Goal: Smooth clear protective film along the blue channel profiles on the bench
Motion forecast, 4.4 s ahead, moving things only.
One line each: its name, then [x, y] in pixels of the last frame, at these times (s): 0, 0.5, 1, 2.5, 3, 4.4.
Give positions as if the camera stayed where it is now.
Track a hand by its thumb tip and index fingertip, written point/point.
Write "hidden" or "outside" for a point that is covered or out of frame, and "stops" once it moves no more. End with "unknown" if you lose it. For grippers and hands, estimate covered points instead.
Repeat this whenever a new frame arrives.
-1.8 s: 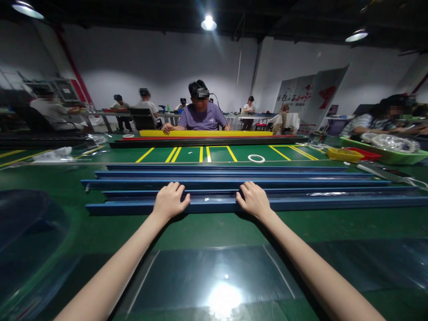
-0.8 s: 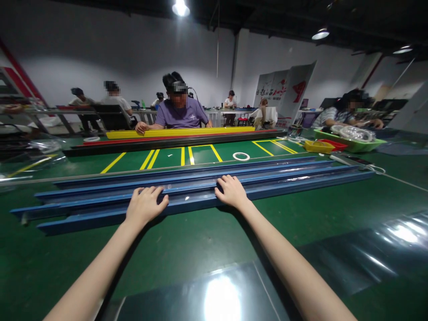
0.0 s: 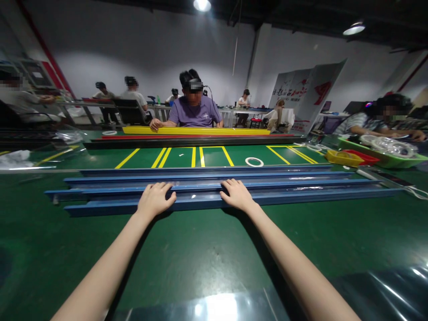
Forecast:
long blue channel profile: [237, 198] [237, 195] [247, 195] stops
long blue channel profile: [218, 169] [218, 169] [218, 169] [223, 172] [223, 172] [225, 206]
left hand: [174, 192]/[173, 186] [172, 189]/[172, 184] [179, 184]/[181, 177] [209, 168]/[202, 166] [208, 168]/[201, 167] [209, 216]/[197, 196]
right hand: [221, 192]/[221, 185] [218, 189]/[218, 182] [226, 178]/[225, 175] [224, 167]/[228, 167] [224, 166]/[233, 169] [238, 209]/[250, 200]

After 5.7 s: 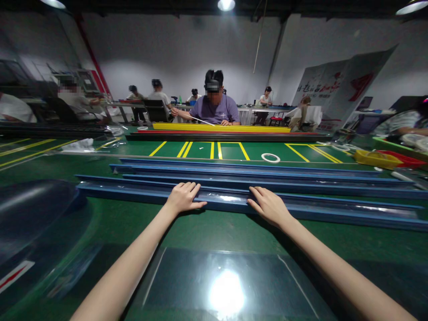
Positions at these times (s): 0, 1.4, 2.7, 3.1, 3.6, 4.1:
long blue channel profile: [234, 200] [185, 196] [149, 194] [142, 195] [136, 199] [129, 202]
left hand: [206, 202]/[200, 187] [207, 193]/[209, 189] [222, 197]/[221, 193] [213, 196]/[215, 192] stops
right hand: [248, 200]/[249, 189] [238, 192]/[239, 194] [234, 196]/[234, 200] [260, 197]/[260, 201] stops

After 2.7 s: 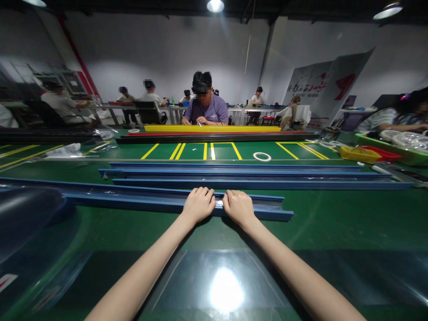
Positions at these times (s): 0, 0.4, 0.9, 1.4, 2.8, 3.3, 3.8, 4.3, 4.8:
long blue channel profile: [140, 198] [133, 199] [126, 204] [118, 208] [122, 206] stops
clear protective film strip: [267, 279] [267, 279] [267, 279] [267, 279] [266, 275] [265, 275] [265, 271] [258, 259] [245, 224]
left hand: [214, 197]/[214, 193] [206, 196]/[208, 192] [206, 196]/[208, 191] [206, 196]/[208, 190] [206, 195]/[209, 190] [219, 194]/[218, 200] [226, 233]/[218, 236] [226, 238]/[211, 237] [195, 220]/[186, 218]
right hand: [226, 195]/[227, 200] [251, 195]/[252, 199] [254, 197]/[252, 198] [252, 198]/[251, 196] [226, 261]/[230, 252] [227, 256]/[230, 255] [228, 242]/[229, 243] [238, 222]/[239, 226] [262, 196]/[261, 197]

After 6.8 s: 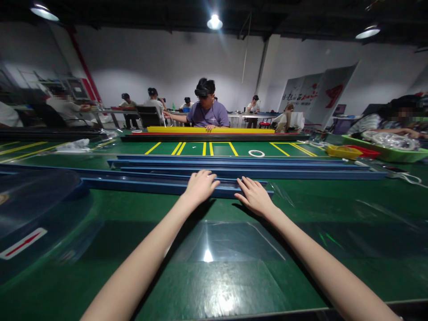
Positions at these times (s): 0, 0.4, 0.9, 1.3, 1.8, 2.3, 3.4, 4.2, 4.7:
clear protective film strip: [234, 186] [235, 187] [230, 187] [228, 188] [225, 188] [221, 188] [216, 186] [211, 186] [208, 186]
left hand: [218, 181]/[216, 177] [226, 196]/[228, 185] [225, 196]/[228, 185] [222, 194]/[224, 186] [227, 198]/[231, 188] stops
right hand: [235, 195]/[238, 180] [235, 195]/[238, 181] [234, 198]/[235, 188] [243, 188]/[247, 189] [237, 195]/[235, 186] [235, 197]/[234, 186] [239, 193]/[241, 193] [238, 194]/[238, 190] [236, 197]/[234, 188]

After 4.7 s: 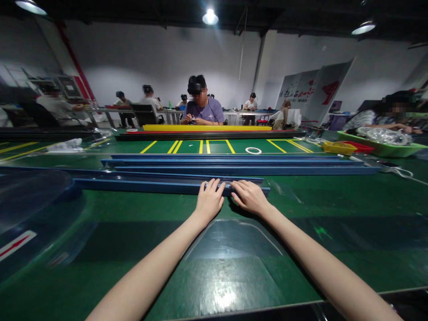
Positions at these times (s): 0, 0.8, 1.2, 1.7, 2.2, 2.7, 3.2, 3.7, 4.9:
clear protective film strip: [205, 184] [200, 182] [199, 181] [196, 179] [192, 180] [191, 180] [189, 180] stops
left hand: [222, 195]/[226, 184] [220, 194]/[222, 185] [222, 196]/[227, 184] [220, 193]/[222, 181] [216, 192]/[217, 180] [218, 192]/[221, 181] [218, 189]/[215, 180] [168, 175]/[169, 174] [211, 187]/[210, 182]
right hand: [232, 194]/[230, 185] [237, 189]/[236, 182] [233, 194]/[232, 187] [234, 190]/[235, 187] [239, 186]/[240, 186] [231, 194]/[230, 188] [236, 189]/[237, 188] stops

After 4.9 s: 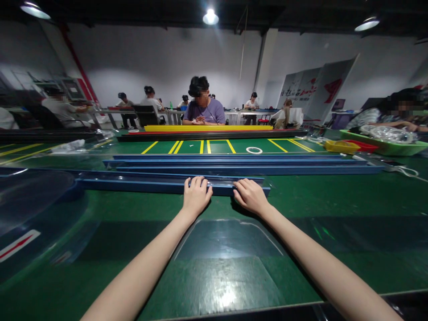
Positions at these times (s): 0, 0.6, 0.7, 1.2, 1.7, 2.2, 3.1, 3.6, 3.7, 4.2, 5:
left hand: [211, 187]/[210, 182] [216, 191]/[218, 184] [215, 190]/[216, 184] [215, 191]/[218, 183] [212, 189]/[216, 185] [212, 188]/[216, 185] [212, 189]/[215, 185] [214, 190]/[215, 186] [215, 190]/[215, 186] [219, 187]/[216, 186] [231, 190]/[232, 185]
right hand: [234, 191]/[234, 188] [235, 188]/[235, 185] [235, 190]/[234, 187] [233, 194]/[229, 190] [236, 188]/[234, 188] [238, 187]/[234, 186] [237, 188]/[233, 188] [243, 181]/[241, 183] [254, 172]/[251, 174] [265, 177]/[268, 186] [265, 181]/[268, 187]

